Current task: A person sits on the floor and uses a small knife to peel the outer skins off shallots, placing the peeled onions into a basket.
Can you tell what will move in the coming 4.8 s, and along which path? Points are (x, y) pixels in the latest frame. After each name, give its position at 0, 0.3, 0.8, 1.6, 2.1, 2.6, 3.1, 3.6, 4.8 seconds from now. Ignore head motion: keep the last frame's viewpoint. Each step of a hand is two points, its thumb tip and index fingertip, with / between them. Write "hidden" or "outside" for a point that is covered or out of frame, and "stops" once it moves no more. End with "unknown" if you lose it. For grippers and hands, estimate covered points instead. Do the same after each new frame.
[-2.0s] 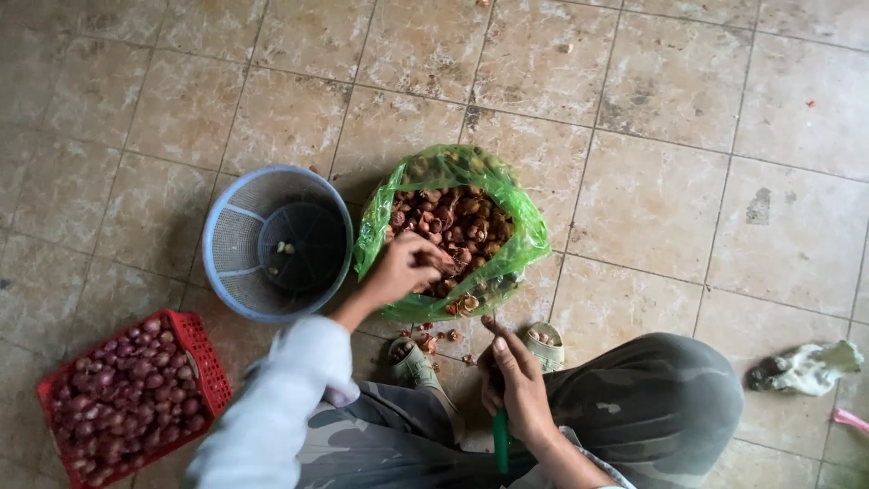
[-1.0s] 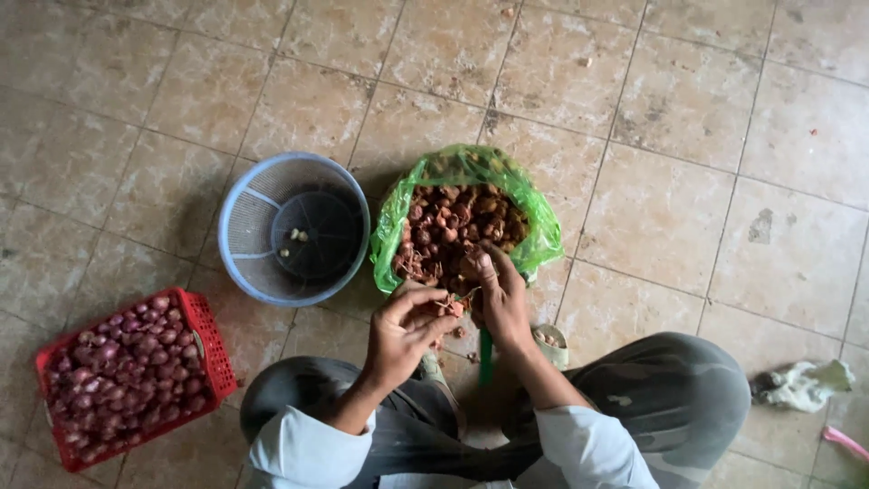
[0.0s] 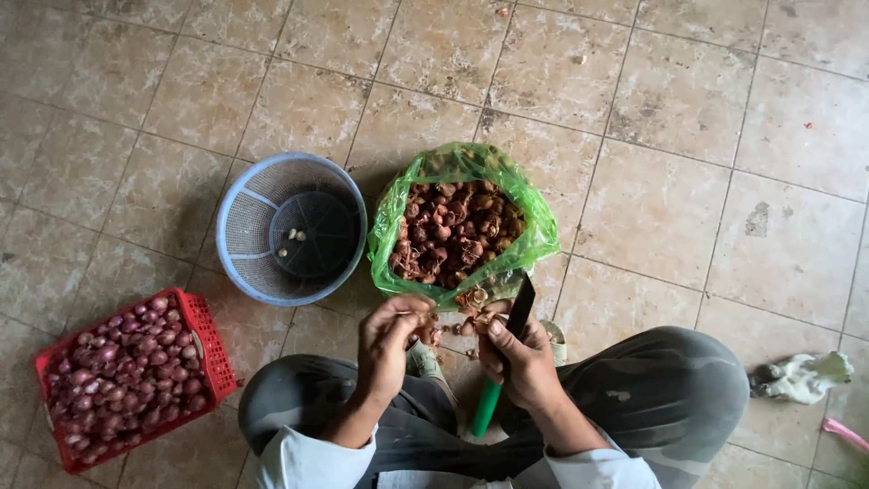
small knife with green handle: (502, 356) (499, 356) (504, 354) (511, 358) (509, 387) (500, 395) (500, 394) (497, 405) (496, 393)
small shallot: (426, 326) (467, 330) (470, 331) (463, 327) (463, 325) (466, 327) (466, 326) (466, 332) (457, 314)
left hand: (414, 320)/(428, 310) (479, 340)/(474, 341) (475, 343)/(479, 333) (464, 336)/(467, 325) (464, 339)/(459, 328) (463, 342)/(461, 334) (462, 342)/(464, 333) (469, 343)/(468, 346) (449, 328)/(451, 314)
right hand: (497, 327)/(491, 310) (484, 328)/(478, 327) (485, 324)/(479, 329) (499, 325)/(493, 312) (477, 372)/(473, 321) (484, 362)/(470, 322) (484, 360)/(467, 323) (485, 349)/(465, 330) (494, 342)/(479, 308)

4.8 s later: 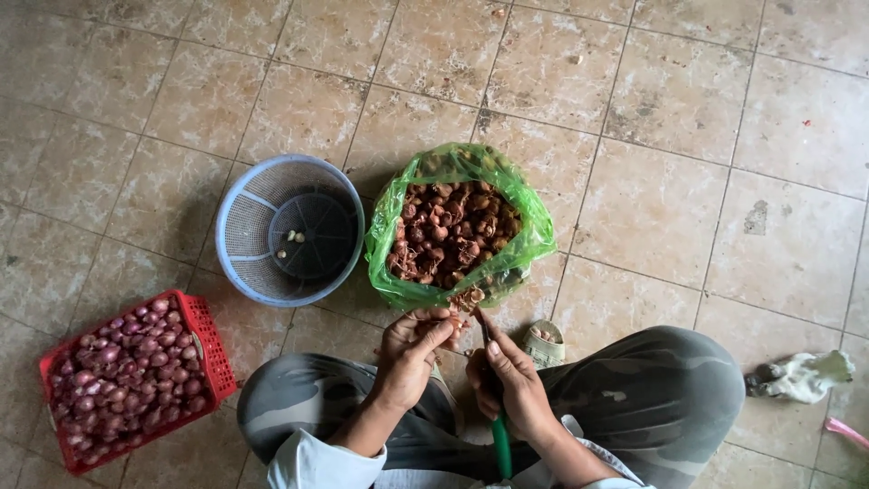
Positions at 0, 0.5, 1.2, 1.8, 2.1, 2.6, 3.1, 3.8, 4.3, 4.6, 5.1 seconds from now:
small shallot: (455, 315) (455, 321) (457, 323) (465, 327) (458, 328) (455, 330) (456, 327) (459, 334) (458, 334) (453, 330) (455, 328)
left hand: (447, 329)/(449, 315) (451, 339)/(452, 316) (455, 337)/(459, 320) (465, 349)/(467, 334) (454, 340)/(463, 319) (454, 343)/(451, 316) (452, 340)/(451, 319) (465, 352)/(455, 348) (455, 346)/(458, 324) (450, 342)/(452, 319) (451, 344)/(449, 323)
right hand: (492, 343)/(477, 309) (468, 368)/(465, 316) (468, 366)/(463, 322) (483, 345)/(468, 319) (487, 351)/(467, 324) (475, 365)/(461, 322) (474, 361)/(460, 318) (481, 350)/(470, 335) (497, 343)/(467, 327) (497, 342)/(474, 324) (480, 366)/(464, 321)

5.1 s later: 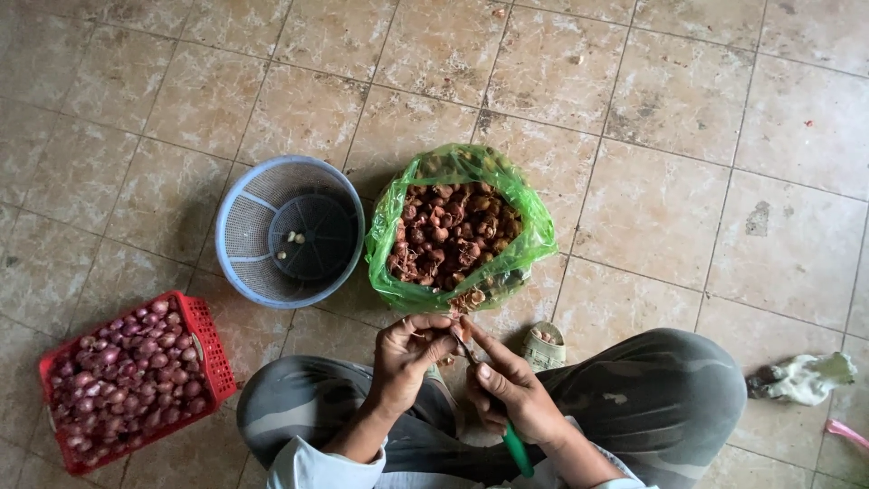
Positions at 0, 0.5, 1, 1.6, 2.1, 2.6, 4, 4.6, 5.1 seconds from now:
small shallot: (455, 329) (456, 331) (454, 332) (420, 313) (373, 268) (333, 229) stops
small shallot: hidden hidden hidden hidden (340, 269) (459, 329) (460, 318) (458, 328) (461, 333)
left hand: (451, 344)/(449, 324) (452, 345)/(447, 333) (451, 345)/(448, 322) (418, 316)/(419, 303) (329, 249)/(341, 249) (439, 336)/(445, 315) (452, 341)/(460, 308) (456, 344)/(455, 321) (463, 352)/(459, 331)
right hand: (480, 367)/(464, 322) (498, 348)/(465, 329) (489, 356)/(467, 324) (500, 339)/(490, 308) (497, 340)/(487, 311) (493, 344)/(480, 308) (491, 350)/(479, 316) (511, 342)/(501, 312) (474, 373)/(469, 325)

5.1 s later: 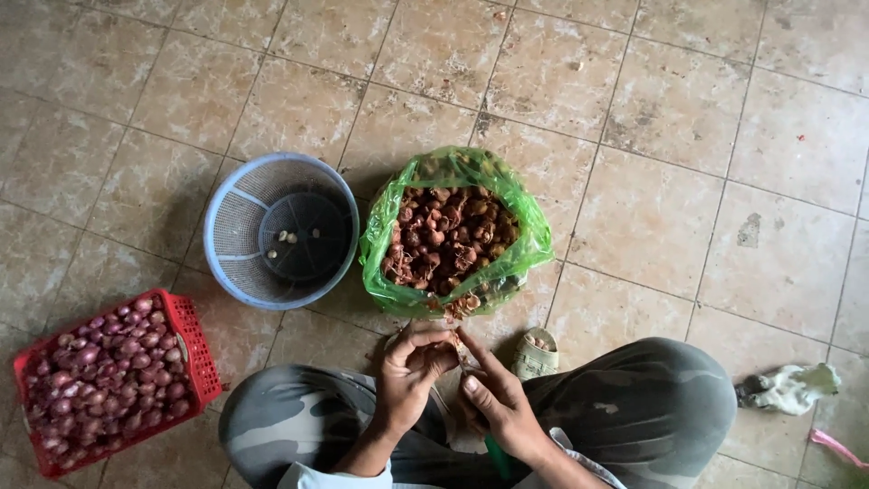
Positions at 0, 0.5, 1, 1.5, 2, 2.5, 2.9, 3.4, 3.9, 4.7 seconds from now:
small knife with green handle: (483, 414) (479, 412) (484, 418) (486, 398) (506, 413) (483, 401) (498, 404) (491, 408) (487, 409) (498, 415)
small shallot: (454, 340) (456, 343) (459, 341) (423, 357) (461, 334) (455, 339) (453, 344) (455, 334) stops
left hand: (455, 359)/(452, 337) (457, 361)/(448, 345) (445, 361)/(442, 341) (409, 361)/(412, 333) (454, 355)/(455, 333) (449, 361)/(448, 337) (452, 359)/(449, 339) (448, 343)/(453, 325) (456, 351)/(453, 337) (445, 348)/(446, 330)
right hand: (466, 381)/(460, 331) (466, 384)/(456, 341) (470, 372)/(453, 342) (494, 351)/(477, 335) (491, 373)/(479, 327) (468, 378)/(453, 337) (490, 350)/(473, 321) (476, 370)/(462, 324) (474, 370)/(458, 332) (491, 357)/(461, 322)

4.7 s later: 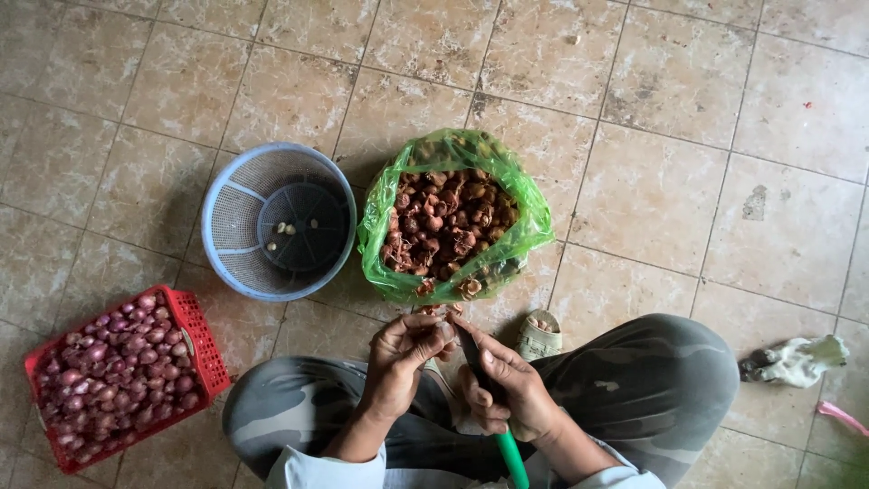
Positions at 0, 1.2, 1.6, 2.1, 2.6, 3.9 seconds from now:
small shallot: (447, 329) (439, 335) (439, 328) (434, 334) (333, 248) (303, 212)
left hand: (438, 341)/(438, 323) (435, 341)/(441, 321) (431, 338)/(433, 315) (429, 343)/(431, 316) (335, 268)/(340, 248) (457, 380)/(456, 367)
right hand: (483, 350)/(453, 315) (482, 352)/(457, 322) (493, 336)/(479, 301) (476, 348)/(455, 315) (496, 338)/(485, 312) (466, 362)/(458, 358)

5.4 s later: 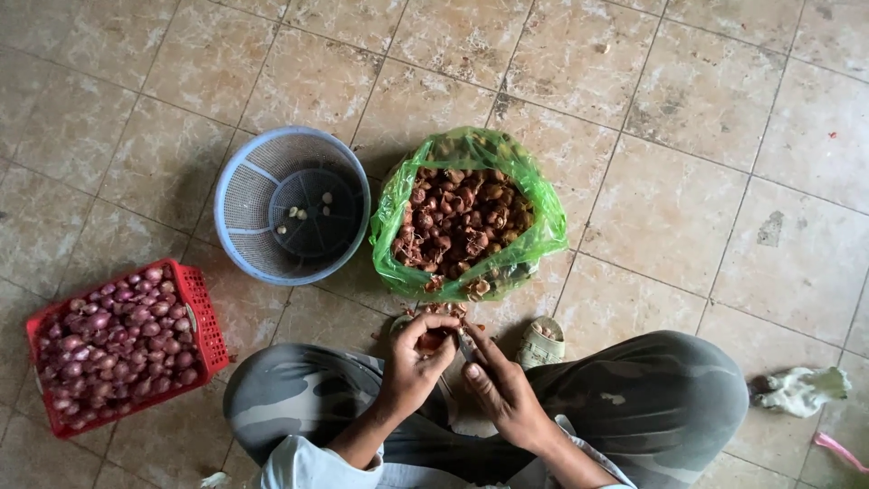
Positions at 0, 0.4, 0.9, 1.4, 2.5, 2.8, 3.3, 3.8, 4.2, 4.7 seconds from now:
small knife with green handle: (482, 387) (483, 390) (484, 392) (493, 406) (491, 406) (494, 397) (487, 403) stops
left hand: (453, 345)/(457, 327) (454, 346)/(454, 332) (454, 347)/(454, 335) (454, 346)/(454, 338) (462, 351)/(461, 342) (447, 331)/(457, 315) (446, 338)/(445, 312) (454, 348)/(454, 331) (464, 354)/(462, 351) (448, 332)/(450, 318)
right hand: (467, 369)/(463, 323) (470, 371)/(464, 324) (470, 373)/(461, 327) (475, 364)/(462, 335) (474, 356)/(465, 335) (486, 349)/(469, 323) (479, 359)/(469, 317) stops

